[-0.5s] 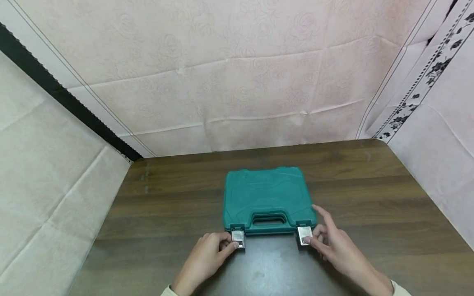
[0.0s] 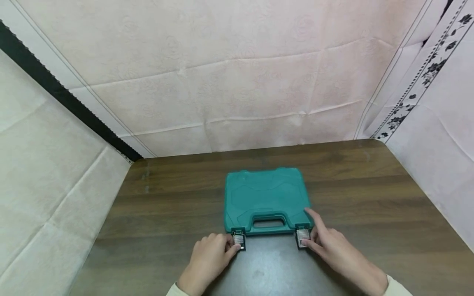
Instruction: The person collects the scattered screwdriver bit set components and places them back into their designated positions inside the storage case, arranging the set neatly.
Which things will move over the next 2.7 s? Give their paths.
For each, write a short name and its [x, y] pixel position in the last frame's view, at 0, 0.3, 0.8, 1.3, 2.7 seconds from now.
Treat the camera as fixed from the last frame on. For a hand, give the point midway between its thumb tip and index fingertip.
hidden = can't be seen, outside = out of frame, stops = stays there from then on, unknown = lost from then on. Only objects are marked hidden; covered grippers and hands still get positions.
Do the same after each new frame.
metal case latch: [238, 240] [239, 238] [240, 236] [242, 233] [242, 231]
left hand: [234, 251] [233, 245] [240, 222] stops
right hand: [302, 226] [300, 227] [293, 217] [300, 214] [293, 219]

